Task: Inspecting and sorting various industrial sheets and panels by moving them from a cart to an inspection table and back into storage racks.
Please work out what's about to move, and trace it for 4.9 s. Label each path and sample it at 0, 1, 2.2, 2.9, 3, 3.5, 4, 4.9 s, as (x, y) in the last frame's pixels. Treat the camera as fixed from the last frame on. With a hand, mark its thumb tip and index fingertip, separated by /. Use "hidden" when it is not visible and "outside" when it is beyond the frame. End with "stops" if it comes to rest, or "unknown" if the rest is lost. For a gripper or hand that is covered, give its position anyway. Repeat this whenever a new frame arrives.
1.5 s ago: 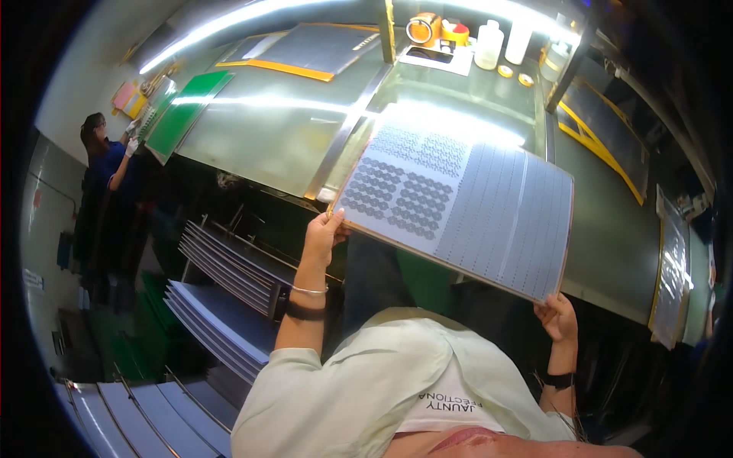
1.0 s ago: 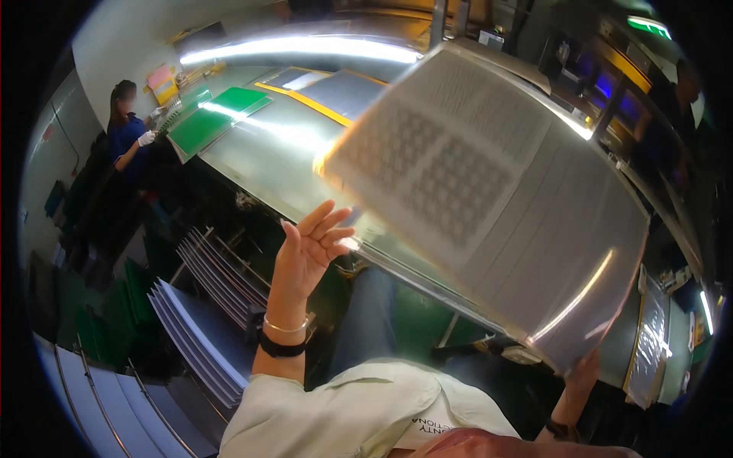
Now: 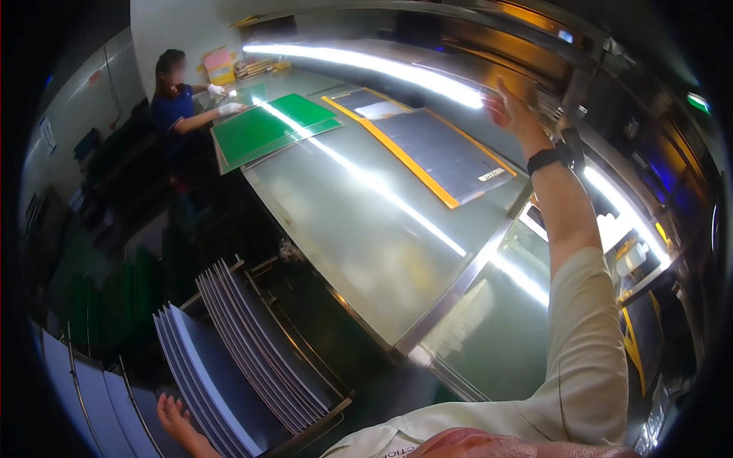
pale blue copper-edged panel: hidden (411, 256) (374, 289) (374, 289) (374, 289) (374, 289) (374, 289) (368, 216)
pale blue copper-edged panel: hidden (207, 386) (117, 375) (439, 453) (459, 457) (536, 404) (503, 413) (503, 413)
clear film with dark circle pattern: hidden (411, 256) (374, 289) (374, 289) (374, 289) (374, 289) (374, 289) (374, 201)
left hand: (166, 398)/(163, 393) (197, 363)/(197, 365) unknown
right hand: (497, 78)/(484, 96) (513, 286)/(503, 279) (356, 363)/(345, 358) (501, 333)/(474, 342) (515, 335)/(491, 343) (606, 327)/(602, 333) (494, 360)/(501, 342) (500, 208)/(497, 212)

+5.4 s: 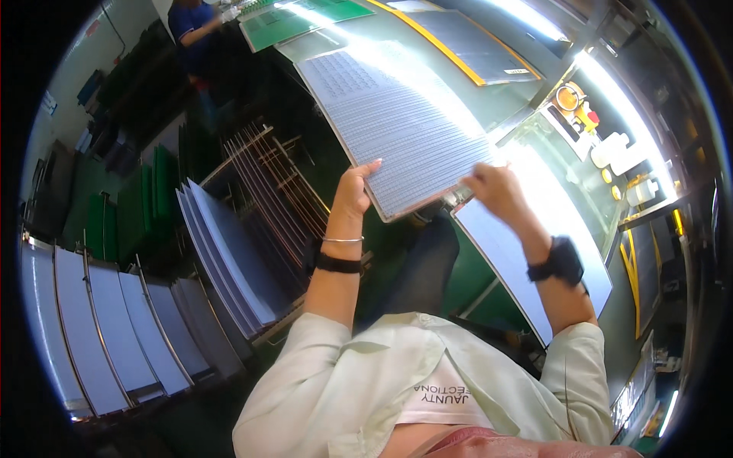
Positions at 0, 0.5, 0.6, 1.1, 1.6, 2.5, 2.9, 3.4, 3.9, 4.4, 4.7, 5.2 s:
pale blue copper-edged panel: (395, 128) (401, 132) (402, 131) (399, 131) (390, 121) (548, 157) stops
clear film with fine striped pattern: (395, 128) (402, 131) (404, 131) (401, 131) (527, 30) (551, 284) (547, 286) (541, 270) (538, 261) (541, 266) stops
left hand: (377, 155)/(382, 149) (338, 168)/(383, 156) (339, 167)/(383, 156) (344, 170)/(382, 156) (372, 150)/(376, 156) (488, 140)/(487, 156) (543, 139)/(540, 140) (527, 131)/(523, 127) (516, 154)/(525, 144) (519, 165)/(519, 149) (523, 172)/(524, 150) (524, 170)/(522, 146)
right hand: (459, 189)/(469, 185) (403, 232)/(407, 208) (404, 230)/(409, 206) (413, 220)/(408, 207) outside (581, 371)/(584, 361) (554, 372)/(551, 378) (554, 370)/(553, 376) (553, 378)/(549, 385) (573, 362)/(587, 347) (602, 305)/(607, 292) (601, 300)/(603, 292)

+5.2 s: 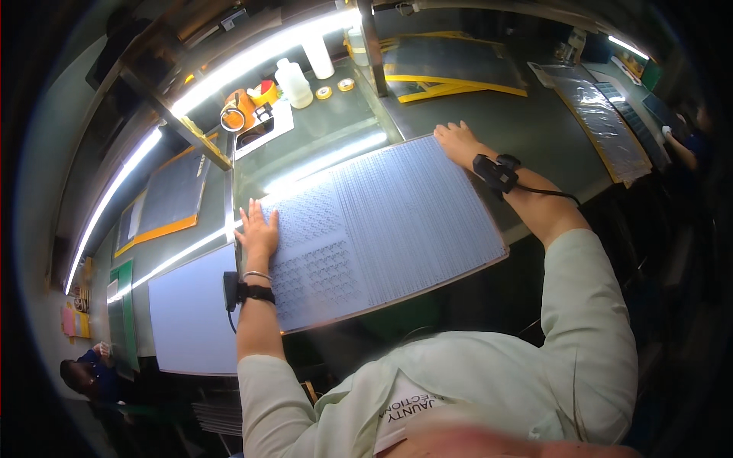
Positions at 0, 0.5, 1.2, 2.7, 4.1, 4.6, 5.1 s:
pale blue copper-edged panel: (191, 315) (191, 315) (191, 315) (181, 390) outside outside outside
pale blue copper-edged panel: (372, 231) (372, 231) (358, 231) (350, 233) stops
clear film with dark circle pattern: hidden hidden hidden (184, 371) hidden (334, 191) (358, 218)
clear film with fine striped pattern: (372, 231) (372, 231) (352, 237) hidden hidden hidden hidden
left hand: (275, 213)/(256, 203) (285, 261)/(254, 251) (267, 321)/(278, 328) (186, 400)/(171, 362) outside outside outside
right hand: (450, 144)/(443, 137) (509, 275)/(503, 256) (452, 244)/(430, 237) (230, 339)/(212, 360) unknown

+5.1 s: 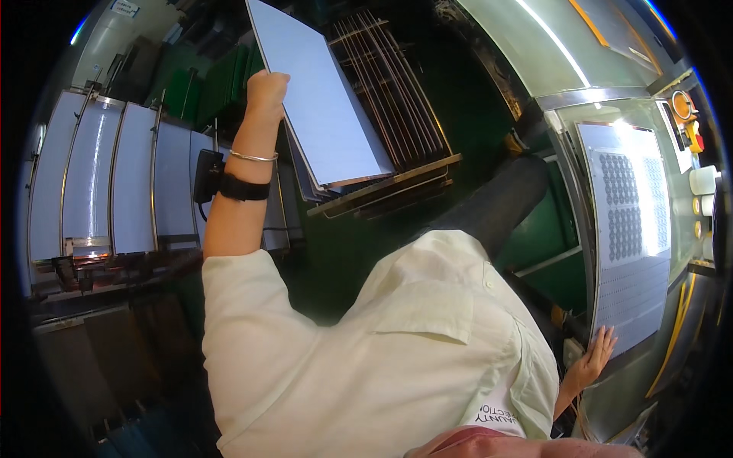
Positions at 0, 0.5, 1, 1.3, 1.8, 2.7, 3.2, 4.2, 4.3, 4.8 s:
pale blue copper-edged panel: (318, 103) (329, 97) (337, 88) (342, 87) (345, 90) hidden hidden hidden hidden hidden
clear film with dark circle pattern: (632, 240) (632, 233) (636, 233) (636, 236) (634, 241) (643, 252) (618, 269) (627, 263) (623, 269) (625, 259)
left hand: (287, 75)/(288, 71) (308, 69)/(309, 69) (316, 68)/(315, 66) (319, 60)/(316, 59) (332, 57)/(327, 59) (649, 89)/(638, 134) (628, 117)/(624, 118) (643, 115)/(641, 113) (634, 131)/(636, 121) (627, 138)/(633, 130)
right hand: (597, 344)/(603, 327) (597, 341)/(605, 326) (600, 338)/(607, 323) (600, 340)/(606, 325) (616, 346)/(624, 331) (612, 369)/(620, 351) (557, 366)/(554, 365) (576, 373)/(571, 377) (569, 386)/(565, 390) (568, 390)/(565, 394)

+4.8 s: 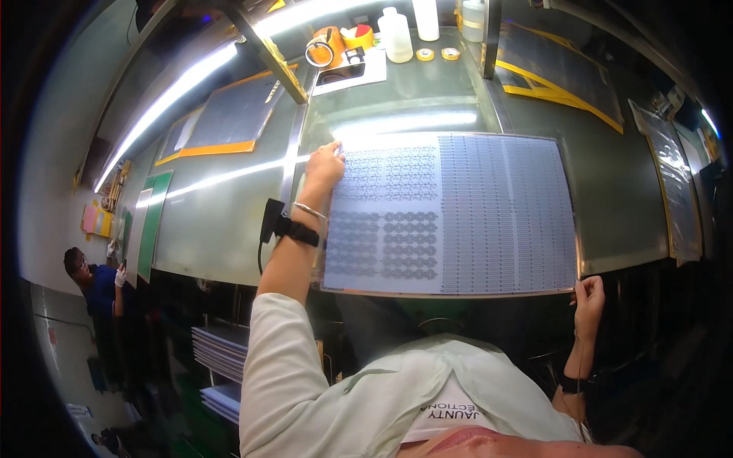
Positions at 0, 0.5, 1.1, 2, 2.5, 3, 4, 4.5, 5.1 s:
pale blue copper-edged panel: (449, 214) (449, 214) (449, 214) (447, 247) outside hidden hidden hidden hidden
clear film with dark circle pattern: (449, 214) (458, 218) (458, 218) (448, 244) outside hidden hidden hidden hidden
dark teal panel: hidden hidden hidden hidden hidden hidden (590, 49) (603, 200) (599, 194)
dark patterned transparent film: hidden hidden hidden hidden hidden hidden (592, 49) (609, 207) (603, 198)
left hand: (341, 156)/(337, 143) (340, 164)/(325, 149) (353, 158)/(336, 141) (320, 283)/(327, 287) (281, 230)/(264, 205) (331, 240)/(308, 224) (315, 243)/(294, 228) (321, 221)/(308, 213) (370, 195)/(355, 176)
right hand: (579, 282)/(581, 287) (571, 253)/(570, 227) (568, 187)/(563, 168) (584, 288)/(569, 276) (562, 67)/(534, 35) (144, 34)/(147, 38) (649, 128)/(646, 118) (618, 271)/(594, 283) (588, 449)/(587, 454)

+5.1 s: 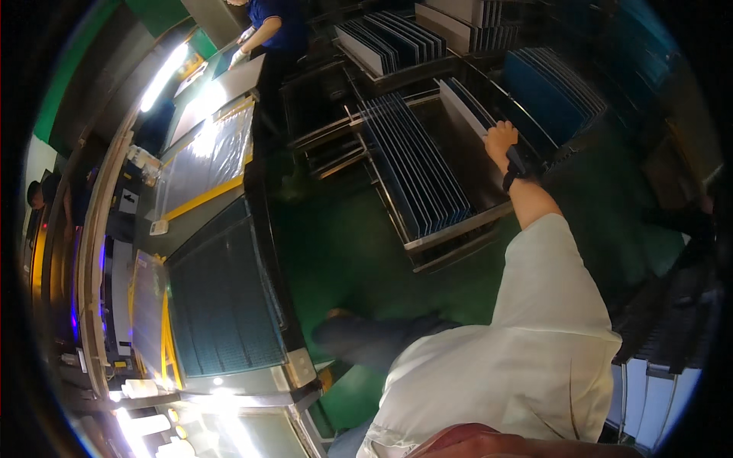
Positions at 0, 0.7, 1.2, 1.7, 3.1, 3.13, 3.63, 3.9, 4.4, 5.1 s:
bright blue panel with pale back: (467, 114) (458, 39) (124, 316) (135, 394) (277, 451) (277, 450) outside stops
dark patterned transparent film: (223, 298) (223, 298) (223, 298) (223, 298) (223, 298) (223, 298) (223, 298) (218, 301) (168, 314) (266, 423)
left hand: outside outside outside outside outside outside (276, 426)/(250, 419) (259, 377)/(246, 372) (270, 324)/(228, 325) outside
right hand: (486, 136)/(491, 132) outside (144, 218)/(142, 214) (148, 300)/(144, 297) (292, 347)/(277, 336) (291, 347)/(278, 337) (298, 344)/(279, 331) (278, 328)/(273, 325) (160, 305)/(156, 309) (280, 374)/(270, 369)

